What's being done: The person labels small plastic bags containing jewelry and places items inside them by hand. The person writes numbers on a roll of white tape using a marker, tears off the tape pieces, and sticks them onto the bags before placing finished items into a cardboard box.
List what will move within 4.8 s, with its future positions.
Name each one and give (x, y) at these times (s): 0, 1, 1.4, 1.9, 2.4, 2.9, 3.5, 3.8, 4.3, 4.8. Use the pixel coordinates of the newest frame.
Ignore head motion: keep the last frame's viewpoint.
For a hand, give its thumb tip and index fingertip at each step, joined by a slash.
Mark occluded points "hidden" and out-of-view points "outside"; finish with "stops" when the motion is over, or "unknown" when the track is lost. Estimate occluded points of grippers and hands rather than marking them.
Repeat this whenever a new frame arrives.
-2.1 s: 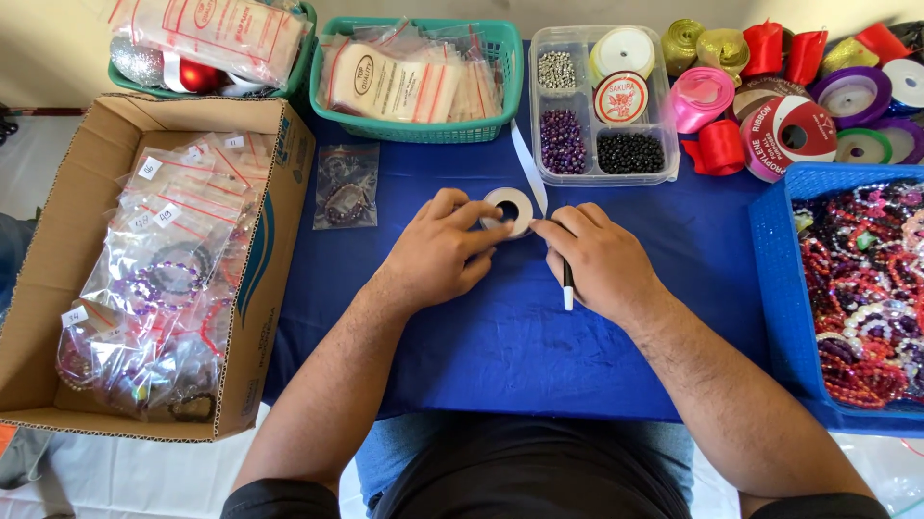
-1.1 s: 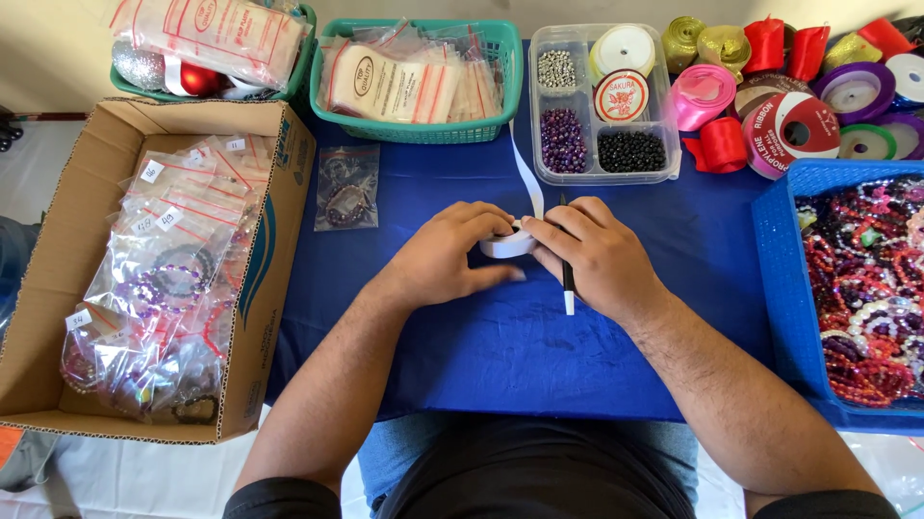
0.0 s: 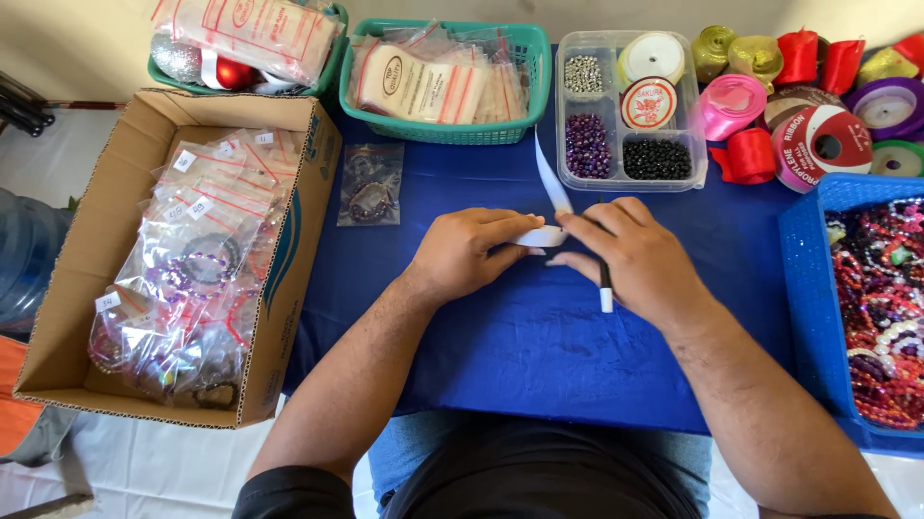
black marker with white end: (605, 283) (610, 282) (607, 286) (610, 282) (606, 285) (607, 282) (613, 283) (613, 287) (674, 244) (643, 230)
right hand: (564, 263)/(559, 218) (566, 262)/(573, 251) (564, 265)/(570, 254) (565, 264)/(573, 253) (559, 263)/(568, 253) (560, 262)/(569, 252) (567, 258)/(576, 251) (565, 261)/(575, 255) (652, 204)/(665, 188) (673, 217)/(692, 193)

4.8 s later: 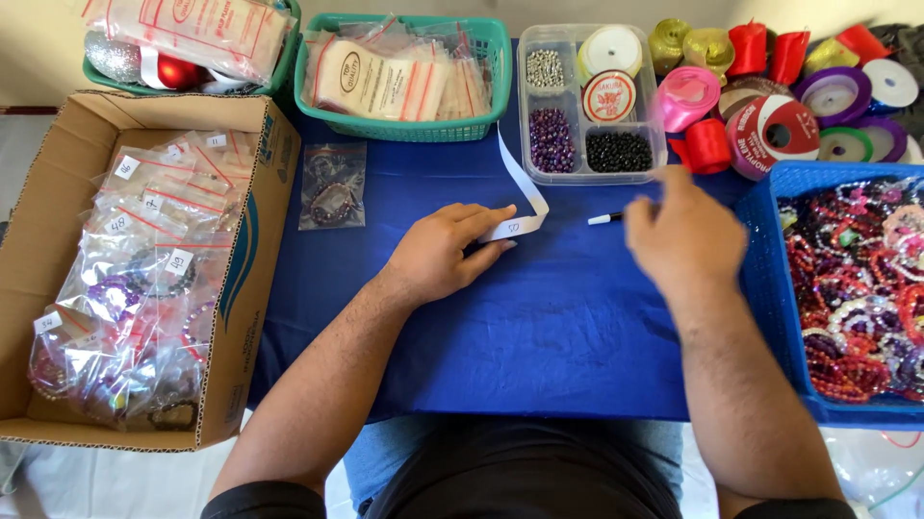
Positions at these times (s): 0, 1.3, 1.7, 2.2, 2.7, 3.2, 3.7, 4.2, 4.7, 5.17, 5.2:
roll of white label tape: (498, 229) (501, 233) (502, 231) (500, 221) (490, 199) (488, 182) (499, 178) stops
black marker with white end: (612, 218) (646, 208) stops
small numbered white label: hidden (525, 223) (524, 217) (524, 217) (550, 192) (547, 196) (543, 204) (531, 236) (514, 241) stops
small zip bag with purple bracelets: (332, 186) (332, 186) (332, 186) (332, 186) (332, 186) (332, 186) (349, 167) (483, 244) (508, 276) stops
left hand: (505, 251)/(514, 211) (508, 255)/(518, 211) (504, 254)/(518, 210) (498, 250)/(509, 204) (491, 239)/(503, 198) (487, 215)/(501, 179) (378, 184)/(342, 172) (460, 198)/(477, 207) (510, 254)/(522, 255) stops
right hand: (640, 204)/(658, 179) (517, 238)/(535, 216) (523, 235)/(534, 221) (531, 241)/(541, 230) (548, 213)/(563, 198) (548, 224)/(559, 204) (546, 226)/(557, 209) (542, 242)/(553, 234) (530, 245)/(534, 239) stops

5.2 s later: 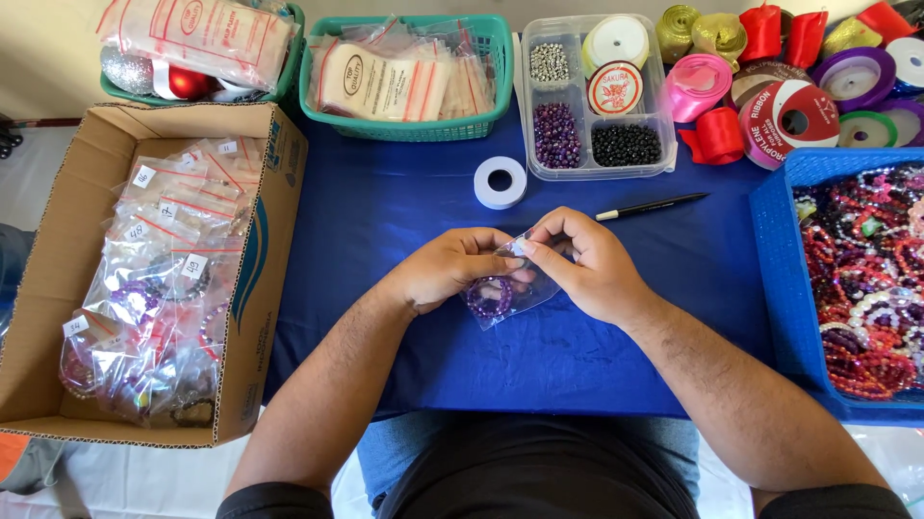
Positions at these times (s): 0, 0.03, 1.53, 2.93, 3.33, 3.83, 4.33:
small numbered white label: (518, 247) (518, 247) (438, 228) hidden hidden hidden hidden
small zip bag with purple bracelets: (507, 284) (507, 284) (436, 267) (204, 253) stops
left hand: (513, 261)/(527, 257) (513, 262)/(527, 257) (426, 248)/(430, 244) (410, 239)/(378, 178) (518, 215)/(491, 150) (514, 201)/(483, 146) (481, 235)/(448, 173)
right hand: (531, 251)/(534, 245) (531, 251)/(534, 245) (553, 234)/(567, 212) (544, 242)/(549, 226) (581, 251)/(590, 245) outside outside

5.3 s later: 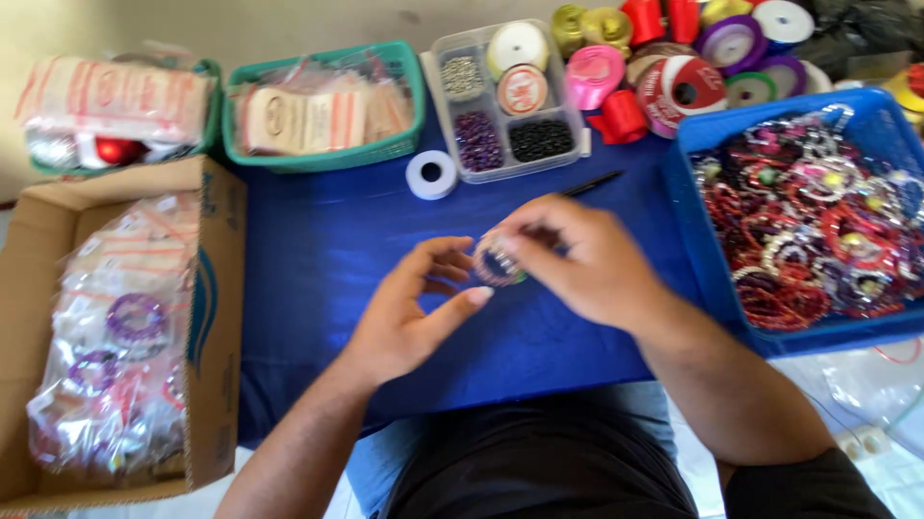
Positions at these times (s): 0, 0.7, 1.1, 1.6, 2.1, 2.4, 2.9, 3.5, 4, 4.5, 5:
pink and white bead bracelets: (498, 259) (457, 272) (452, 274) (452, 271) (449, 270) (451, 269) (448, 270) (439, 299) stops
small clear zip bag: hidden hidden hidden hidden hidden hidden (376, 47) (433, 334) (439, 306) (424, 309) (420, 313)
left hand: (481, 292)/(469, 243) (407, 194)/(392, 184) (373, 62)/(361, 50) (385, 73)/(377, 49) (382, 71)/(382, 54) (375, 63)/(381, 54) (349, 48)/(332, 8) (420, 275)/(416, 255) (439, 274)/(439, 274) (428, 261)/(432, 270) (439, 287)/(447, 266)
right hand: (509, 242)/(505, 235) (459, 267)/(466, 255) (453, 275)/(459, 256) (449, 278)/(456, 259) (448, 278)/(455, 261) (446, 279)/(456, 263) (446, 271)/(454, 250) (447, 287)/(447, 283) (453, 259)/(472, 267) (461, 274)/(460, 273) (460, 286)/(440, 266)

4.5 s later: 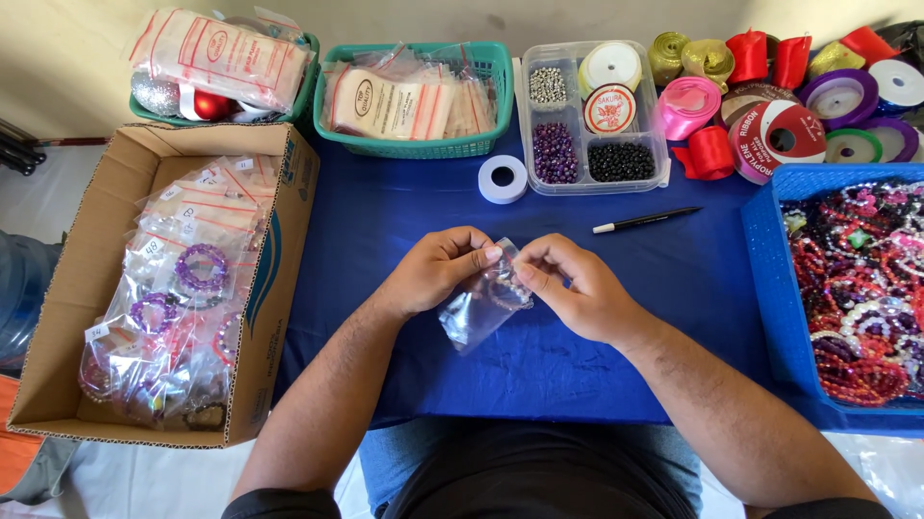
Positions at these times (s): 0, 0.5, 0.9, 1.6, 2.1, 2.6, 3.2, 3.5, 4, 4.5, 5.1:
pink and white bead bracelets: (511, 290) (511, 290) (511, 290) (518, 267) (514, 268) (498, 292) (494, 299) (497, 306) (509, 299) (505, 305) (512, 311)
small clear zip bag: (482, 298) (478, 302) (478, 298) (469, 274) (482, 286) (493, 295) (496, 279) (499, 284) (506, 280) (502, 285) (509, 296)
left hand: (494, 252)/(494, 262) (502, 279)/(511, 261) (502, 277)/(510, 266) (487, 252)/(488, 243) (496, 271)/(501, 253) (502, 279)/(513, 257) (502, 275)/(508, 243) (501, 279)/(509, 257) (489, 243)/(501, 252) (491, 245)/(503, 252) (501, 261)/(510, 257)
right hand: (527, 270)/(524, 270) (523, 281)/(505, 259) (518, 292)/(503, 257) (525, 274)/(536, 267) (534, 255)/(529, 252) (528, 262)/(528, 264) (535, 251)/(537, 253) (537, 250)/(539, 255) (540, 251)/(541, 251) (533, 257)/(536, 257) (529, 260)/(529, 262)

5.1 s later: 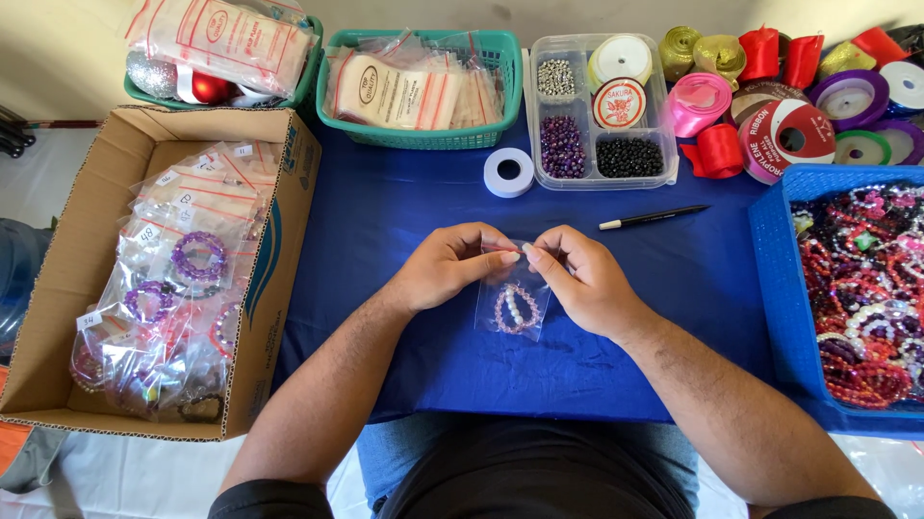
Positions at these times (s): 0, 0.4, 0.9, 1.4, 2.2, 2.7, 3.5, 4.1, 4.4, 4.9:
pink and white bead bracelets: (515, 308) (500, 308) (503, 304) (499, 306) hidden hidden (359, 195) stops
small clear zip bag: (513, 293) (500, 294) (503, 290) (499, 287) (471, 229) (350, 182) (359, 186) stops
left hand: (505, 257)/(513, 254) (506, 257)/(511, 256) (499, 250)/(508, 253) (483, 246)/(476, 251) (506, 292)/(493, 243) (385, 211)/(376, 186) (478, 256)/(452, 192) (500, 281)/(497, 221) stops
right hand: (533, 257)/(532, 259) (531, 255)/(524, 259) (531, 255)/(531, 260) (529, 257)/(533, 263) (544, 239)/(548, 216) (530, 253)/(535, 229) (531, 256)/(533, 235) (701, 260)/(710, 243) outside outside

